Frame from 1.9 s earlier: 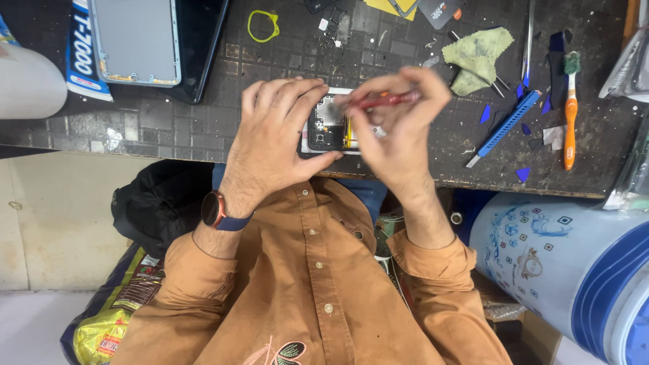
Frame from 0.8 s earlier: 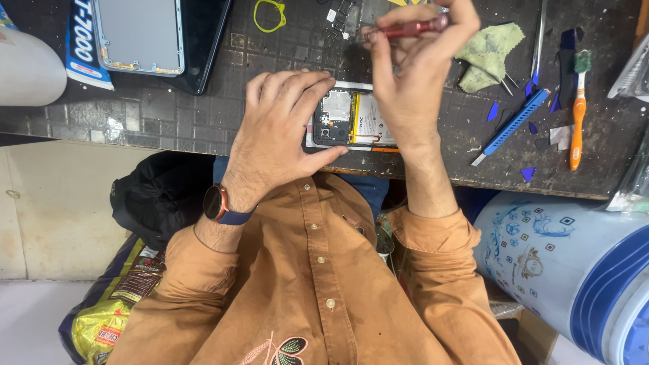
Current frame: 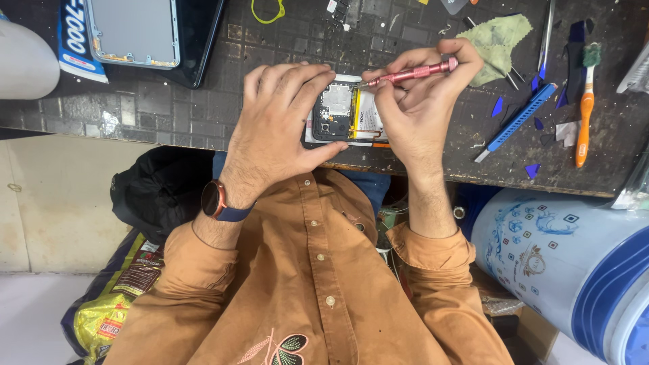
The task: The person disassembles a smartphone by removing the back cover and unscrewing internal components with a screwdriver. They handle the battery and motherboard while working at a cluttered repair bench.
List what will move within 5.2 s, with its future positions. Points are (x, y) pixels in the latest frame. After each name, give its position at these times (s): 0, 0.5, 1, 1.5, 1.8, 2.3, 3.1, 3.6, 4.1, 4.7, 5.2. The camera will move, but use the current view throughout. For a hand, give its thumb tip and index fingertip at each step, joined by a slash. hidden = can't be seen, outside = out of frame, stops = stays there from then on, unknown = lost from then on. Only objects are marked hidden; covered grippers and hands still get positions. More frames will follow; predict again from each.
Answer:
red precision screwdriver: (411, 74) (411, 78) (366, 88) (377, 83) (383, 80) (371, 89) (370, 84) (411, 43) (354, 29) (398, 39) (377, 59)
right hand: (387, 79)/(435, 51) (383, 84)/(432, 58) (364, 96)/(368, 68) (369, 88)/(395, 67) (367, 81)/(407, 66) (371, 92)/(400, 73) (371, 88)/(387, 61) (376, 51)/(435, 16) (341, 36)/(364, 4) (370, 47)/(434, 3) (353, 75)/(401, 24)

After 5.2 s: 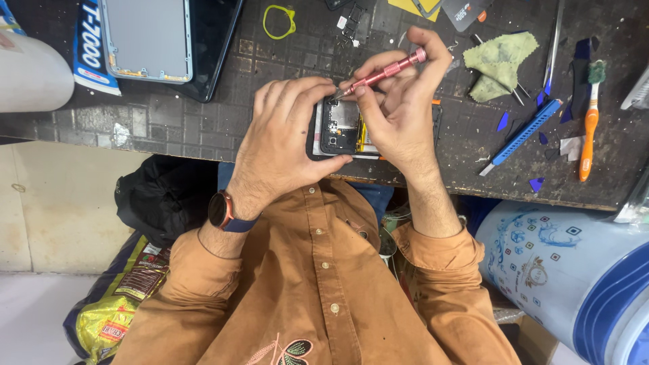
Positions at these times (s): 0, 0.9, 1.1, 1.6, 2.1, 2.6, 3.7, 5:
red precision screwdriver: (386, 72) (384, 76) (384, 76) (384, 76) (356, 98) hidden hidden (411, 101)
opened smartphone with exposed battery: (363, 130) (360, 130) (361, 130) (360, 130) (369, 125) (351, 136) (349, 135) (375, 130)
right hand: (362, 86)/(411, 39) (362, 87)/(406, 49) (362, 88)/(405, 50) (361, 87)/(404, 50) (346, 105)/(360, 75) (322, 111)/(334, 93) (337, 90)/(355, 57) (383, 97)/(435, 91)

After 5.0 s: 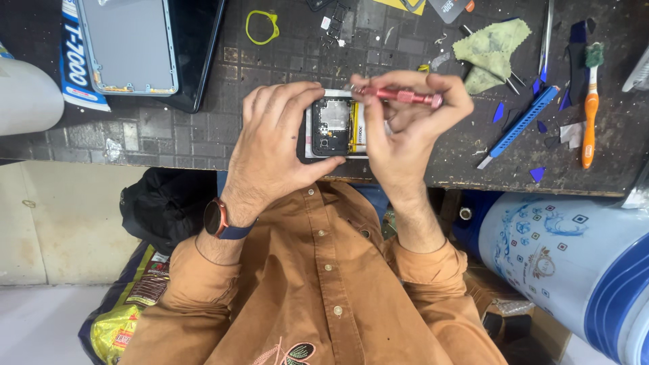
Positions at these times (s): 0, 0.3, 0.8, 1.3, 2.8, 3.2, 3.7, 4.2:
red precision screwdriver: (399, 95) (412, 48) (427, 20) (463, 31) (452, 89) (450, 138) (447, 156) (444, 168)
opened smartphone with exposed battery: (360, 128) (362, 128) (385, 117) stops
left hand: (338, 164)/(318, 92) (338, 163)/(317, 92) (320, 92)/(315, 68) (335, 48)/(325, 46) (334, 82)/(348, 116) (338, 87)/(360, 114) (348, 102)/(376, 118) (349, 108)/(375, 122)
right hand: (371, 93)/(421, 84) (388, 44)/(439, 21) (402, 18)/outside (431, 18)/(501, 7) (415, 88)/(506, 57) (402, 123)/(518, 128) (401, 130)/(525, 159) (397, 134)/(513, 177)

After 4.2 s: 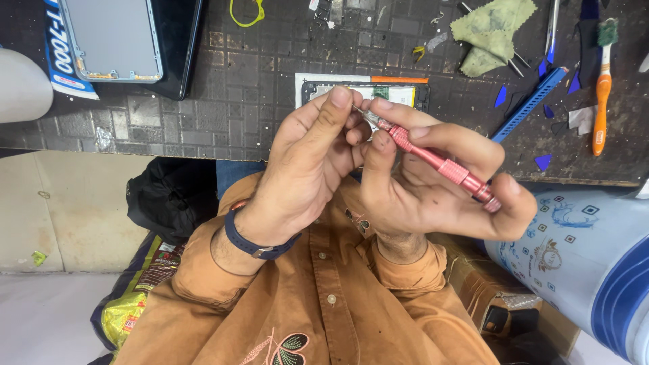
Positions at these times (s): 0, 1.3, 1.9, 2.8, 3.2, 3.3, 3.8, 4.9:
red precision screwdriver: (434, 160) (479, 130) (485, 119) (482, 116) (480, 118) (479, 118) (462, 109) (463, 116)
opened smartphone with exposed battery: (365, 95) (372, 112) (371, 112) (373, 112) (372, 112) (372, 112) (369, 111) (371, 116)
left hand: (333, 95)/(363, 110) (365, 151)/(364, 94) (365, 148)/(362, 98) (364, 148)/(362, 97) (364, 150)/(363, 97) (364, 150)/(363, 97) (362, 148)/(360, 96) (357, 150)/(370, 83)
right hand: (385, 123)/(509, 170) (457, 123)/(550, 135) (459, 111)/(550, 117) (458, 109)/(546, 111) (457, 110)/(541, 114) (456, 109)/(537, 114) (461, 110)/(496, 97) (468, 119)/(510, 117)

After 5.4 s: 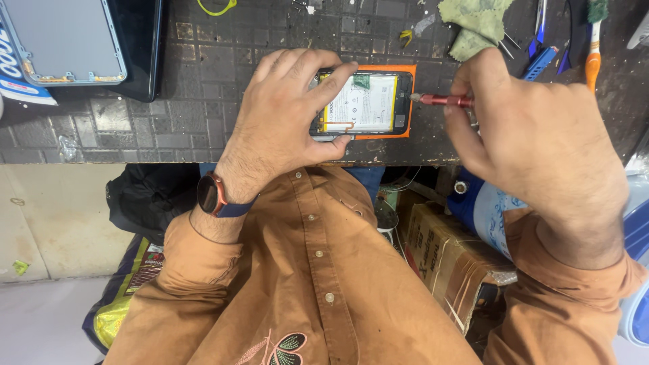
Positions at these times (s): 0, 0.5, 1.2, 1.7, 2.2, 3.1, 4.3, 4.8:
red precision screwdriver: (446, 100) (443, 89) (470, 87) (472, 83) (478, 83) (470, 121) (422, 109) (433, 162)
left hand: (343, 138)/(351, 68) (342, 138)/(346, 67) (295, 25)/(279, 5) (292, 0)/(280, 6) outside (287, 39)/(321, 71) (349, 102)/(343, 106) (365, 125)/(364, 113)
right hand: (441, 103)/(479, 92) (435, 93)/(463, 58) (452, 88)/(500, 66) (451, 84)/(500, 61) (448, 86)/(515, 60) (401, 105)/(581, 131) (371, 100)/(384, 105) (377, 107)/(400, 111)

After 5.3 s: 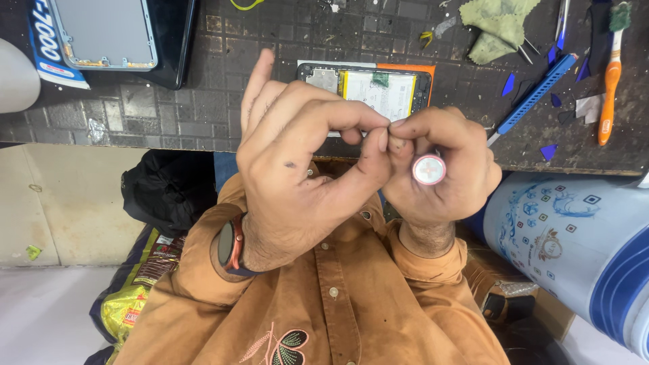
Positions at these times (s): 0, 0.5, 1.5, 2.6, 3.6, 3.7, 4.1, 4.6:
red precision screwdriver: (429, 169) (458, 158) (453, 168) (518, 175) (512, 208) (523, 205) (556, 147) (497, 76)
left hand: (381, 134)/(373, 123) (374, 134)/(366, 117) (340, 106)/(334, 113) (355, 138)/(371, 155) (370, 142)/(380, 148) (373, 143)/(384, 149) (316, 121)/(351, 116) (359, 143)/(340, 53)
right hand: (393, 113)/(410, 122) (405, 126)/(428, 120) (406, 137)/(425, 128) (483, 174)/(579, 155) (429, 164)/(472, 154) (431, 160)/(491, 151) (498, 123)/outside (457, 69)/(571, 76)

